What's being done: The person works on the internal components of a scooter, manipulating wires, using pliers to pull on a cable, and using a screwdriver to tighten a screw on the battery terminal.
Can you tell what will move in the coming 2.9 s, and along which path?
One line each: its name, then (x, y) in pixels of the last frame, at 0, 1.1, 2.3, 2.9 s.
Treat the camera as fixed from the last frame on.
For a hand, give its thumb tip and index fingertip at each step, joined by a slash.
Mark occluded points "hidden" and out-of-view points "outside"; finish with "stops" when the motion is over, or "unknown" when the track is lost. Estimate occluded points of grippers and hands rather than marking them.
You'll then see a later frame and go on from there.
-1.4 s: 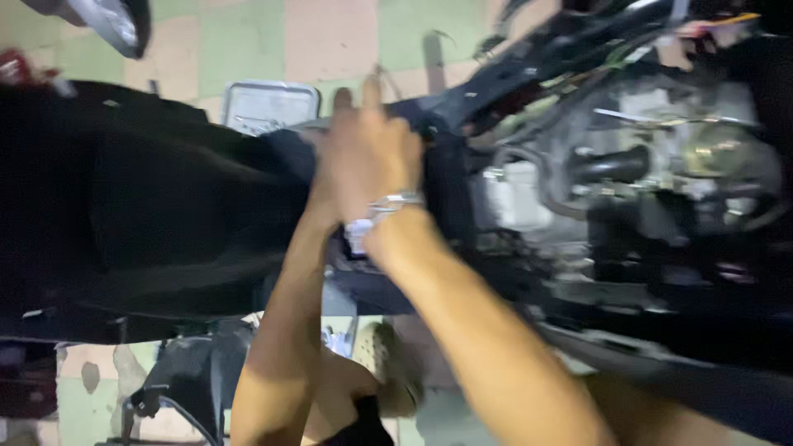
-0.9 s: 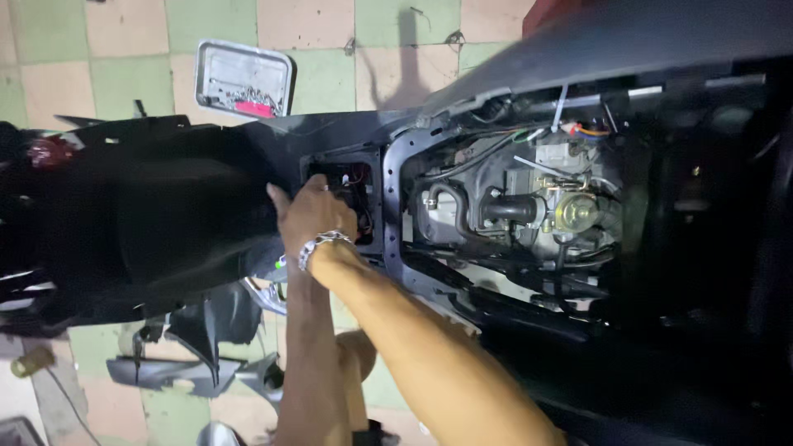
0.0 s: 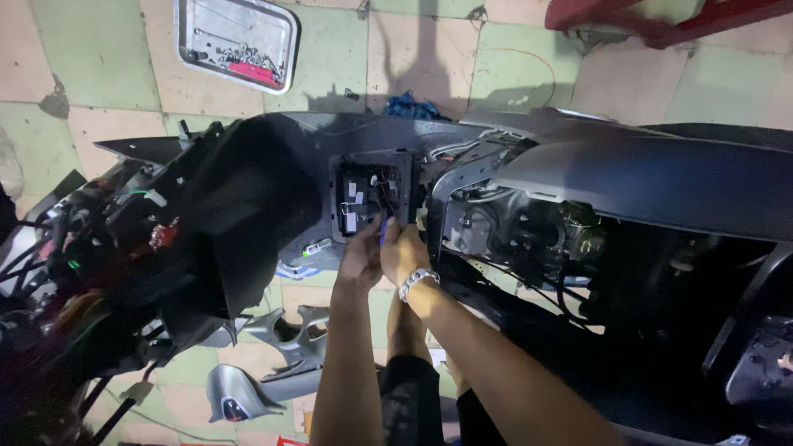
blue-handled screwdriver: (384, 228) (378, 228) (363, 266) (390, 283)
left hand: (375, 219)/(393, 222) (376, 219)/(385, 226) (358, 249)/(365, 256) (372, 271)/(369, 273)
right hand: (383, 222)/(394, 236) (366, 244)/(375, 246) (350, 283)/(357, 291) (387, 318)/(393, 297)

